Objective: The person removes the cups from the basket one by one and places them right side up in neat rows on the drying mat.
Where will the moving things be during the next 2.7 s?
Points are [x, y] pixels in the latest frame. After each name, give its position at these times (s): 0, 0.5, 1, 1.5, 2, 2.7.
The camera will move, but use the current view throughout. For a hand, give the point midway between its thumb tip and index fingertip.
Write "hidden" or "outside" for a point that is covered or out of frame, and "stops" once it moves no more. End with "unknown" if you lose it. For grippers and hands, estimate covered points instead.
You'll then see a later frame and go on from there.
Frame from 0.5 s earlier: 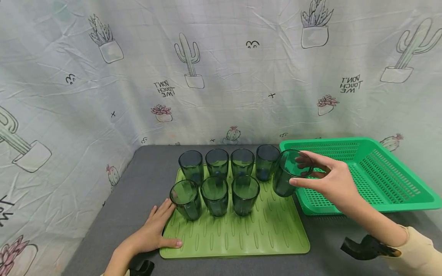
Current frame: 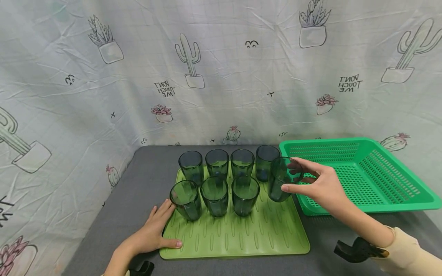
dark green translucent cup: [284, 179] [280, 183] [274, 186] [272, 191] [272, 192] [275, 191]
right hand: [286, 173] [282, 177] [274, 180] [271, 188] [272, 189] [273, 184]

